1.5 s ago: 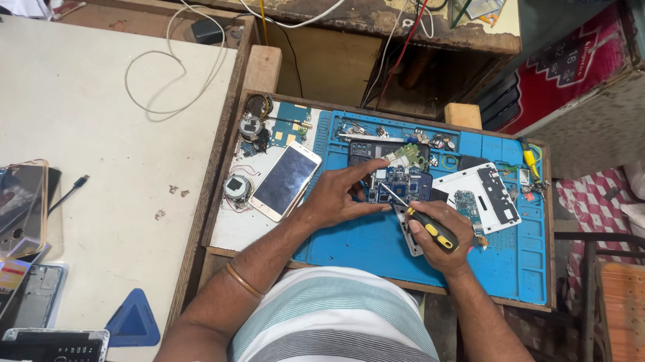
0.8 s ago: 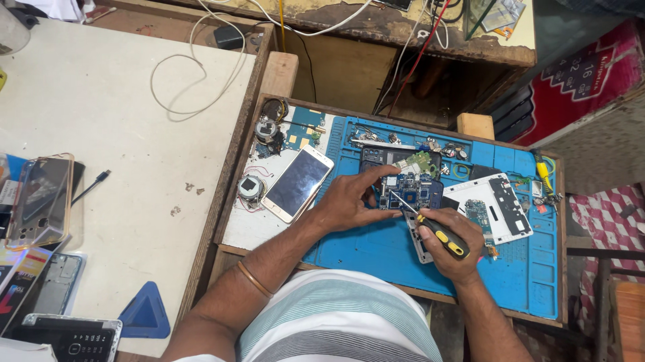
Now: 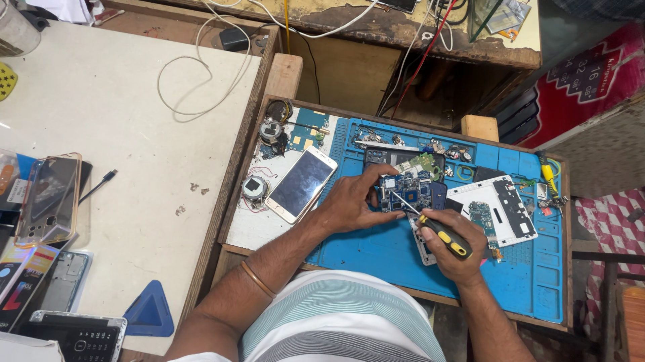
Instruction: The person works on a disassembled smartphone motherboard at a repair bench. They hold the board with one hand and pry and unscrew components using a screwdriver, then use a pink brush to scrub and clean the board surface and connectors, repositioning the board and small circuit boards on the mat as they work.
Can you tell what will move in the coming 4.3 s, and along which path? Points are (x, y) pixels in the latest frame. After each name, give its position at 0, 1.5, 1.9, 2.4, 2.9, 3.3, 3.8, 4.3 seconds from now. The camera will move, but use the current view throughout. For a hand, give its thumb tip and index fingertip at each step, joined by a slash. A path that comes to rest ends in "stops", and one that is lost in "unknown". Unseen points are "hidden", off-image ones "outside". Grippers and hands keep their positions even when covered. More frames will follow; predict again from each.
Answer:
blue smartphone motherboard: (407, 192) (407, 196) (401, 182) (400, 186) (398, 178) (402, 183) stops
black and yellow screwdriver: (437, 231) (432, 231) (448, 225) (459, 219) (462, 210) (448, 219) stops
left hand: (398, 218)/(395, 171) (397, 222)/(397, 177) (395, 207)/(383, 162) (396, 209)/(386, 161) (395, 203)/(383, 156) (396, 210)/(386, 163) (398, 210)/(389, 159) (397, 210)/(385, 162)
right hand: (425, 230)/(426, 212) (418, 231)/(418, 212) (437, 223)/(441, 205) (449, 216)/(451, 199) (450, 208)/(456, 192) (427, 215)/(433, 198) stops

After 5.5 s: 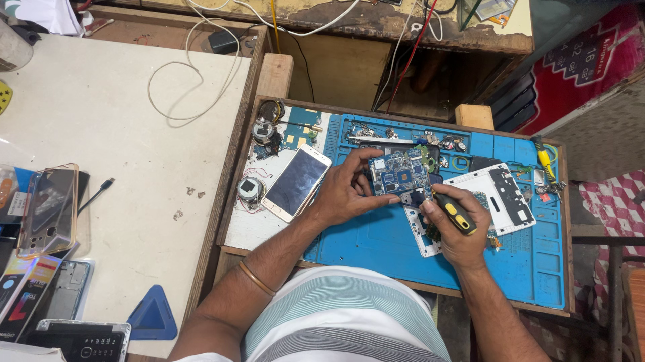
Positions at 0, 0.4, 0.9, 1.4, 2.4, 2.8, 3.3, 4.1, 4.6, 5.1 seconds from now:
blue smartphone motherboard: (399, 173) (398, 176) (404, 184) (401, 186) (399, 193) (396, 194) (400, 195) (411, 186) (422, 181) (415, 181)
black and yellow screwdriver: (447, 207) (451, 213) (426, 222) (425, 221) (442, 216) (441, 218) (443, 218) (453, 215) (462, 207) (456, 206)
left hand: (393, 203)/(379, 154) (392, 202)/(380, 154) (393, 213)/(390, 163) (392, 211)/(386, 164) (347, 251)/(275, 125) outside/(103, 313) outside/(46, 274) (273, 323)/(176, 211) (359, 194)/(315, 131) (404, 214)/(401, 153)
right hand: (429, 206)/(434, 188) (438, 216)/(447, 195) (413, 222)/(420, 203) (414, 222)/(416, 203) (424, 214)/(420, 213) (422, 214)/(420, 212) (425, 215)/(423, 215) (435, 208)/(431, 205) (448, 200)/(441, 199) (442, 200)/(435, 202)

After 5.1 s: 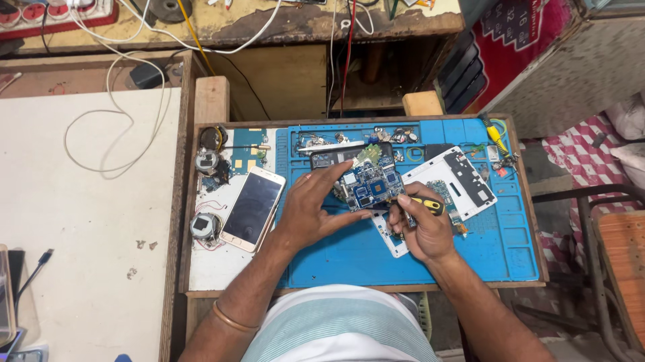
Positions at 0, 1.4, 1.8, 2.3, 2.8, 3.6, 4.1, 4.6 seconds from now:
blue smartphone motherboard: (372, 185) (371, 184) (373, 188) (363, 176) (354, 168) (359, 173) (366, 181) (367, 186)
black and yellow screwdriver: (418, 201) (397, 228) (401, 223) (404, 222) (429, 195) (432, 188) (408, 199) (408, 208)
left hand: (367, 222)/(350, 162) (363, 216)/(353, 162) (363, 217)/(356, 164) (358, 205)/(343, 154) (354, 198)/(336, 150) (359, 204)/(341, 153) (362, 212)/(349, 160) (361, 216)/(349, 164)
right hand: (404, 198)/(397, 200) (386, 227)/(385, 209) (391, 223)/(387, 206) (394, 222)/(391, 205) (417, 196)/(422, 176) (414, 193)/(426, 169) (391, 202)/(391, 181) (389, 208)/(387, 208)

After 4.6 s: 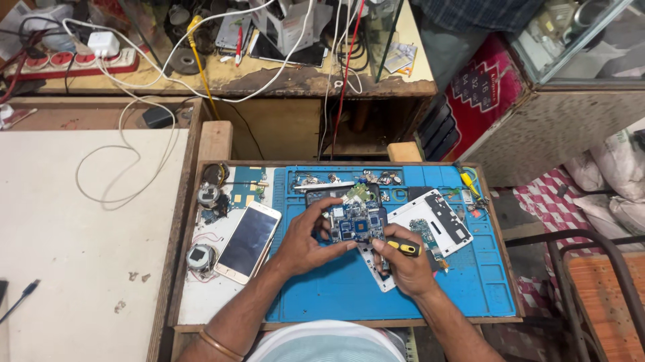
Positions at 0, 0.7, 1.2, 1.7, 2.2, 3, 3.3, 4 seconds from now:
right hand: (377, 243)/(375, 244) (382, 239)/(377, 238) (383, 236)/(379, 235) (384, 236)/(381, 232) stops

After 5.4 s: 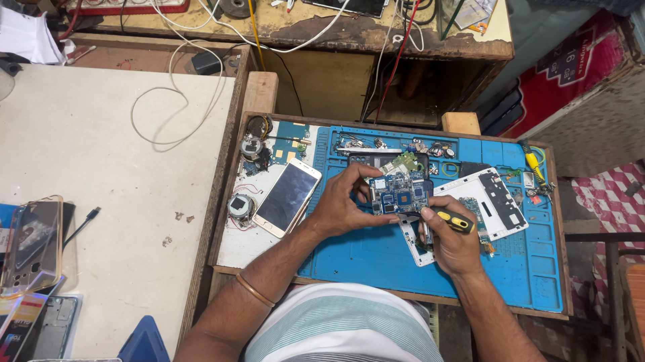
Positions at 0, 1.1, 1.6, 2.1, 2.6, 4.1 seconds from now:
black and yellow screwdriver: (445, 217) (446, 217) (445, 218) (450, 215) (426, 232) (447, 214)
right hand: (426, 212)/(423, 206) (427, 213)/(422, 204) (425, 213)/(420, 206) (433, 211)/(440, 194) (413, 231)/(417, 213) (426, 214)/(432, 197)

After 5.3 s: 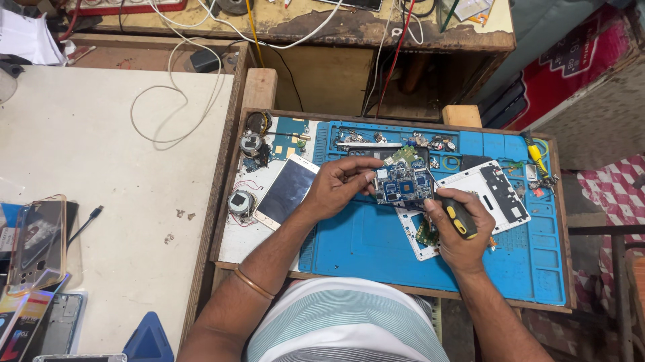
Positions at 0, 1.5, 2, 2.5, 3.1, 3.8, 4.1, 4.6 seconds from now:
left hand: (370, 176)/(380, 164) (367, 176)/(374, 162) (369, 176)/(373, 160) (370, 174)/(380, 160) (385, 209)/(386, 161) (389, 217)/(383, 163) stops

